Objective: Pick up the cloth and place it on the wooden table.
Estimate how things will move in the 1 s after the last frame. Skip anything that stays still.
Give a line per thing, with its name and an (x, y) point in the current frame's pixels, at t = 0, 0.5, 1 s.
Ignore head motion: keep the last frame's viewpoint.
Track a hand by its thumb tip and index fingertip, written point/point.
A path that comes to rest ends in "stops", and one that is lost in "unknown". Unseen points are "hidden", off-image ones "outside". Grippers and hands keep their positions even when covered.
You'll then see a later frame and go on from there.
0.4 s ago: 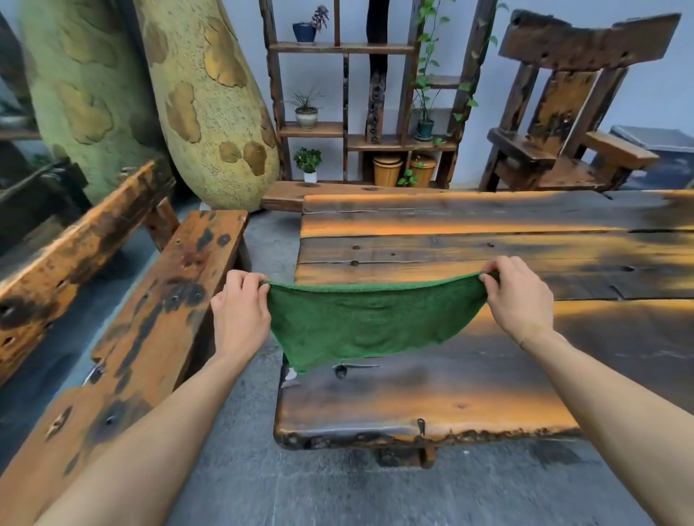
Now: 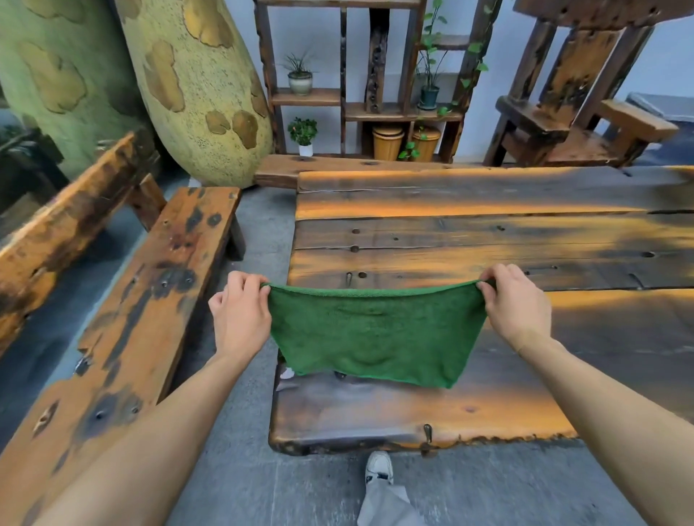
green cloth: (375, 333) (375, 302) (374, 315)
left hand: (258, 287)/(263, 287) (296, 263)/(295, 267) (312, 260)/(308, 264)
right hand: (485, 281)/(489, 283) (447, 258)/(449, 259) (427, 266)/(429, 268)

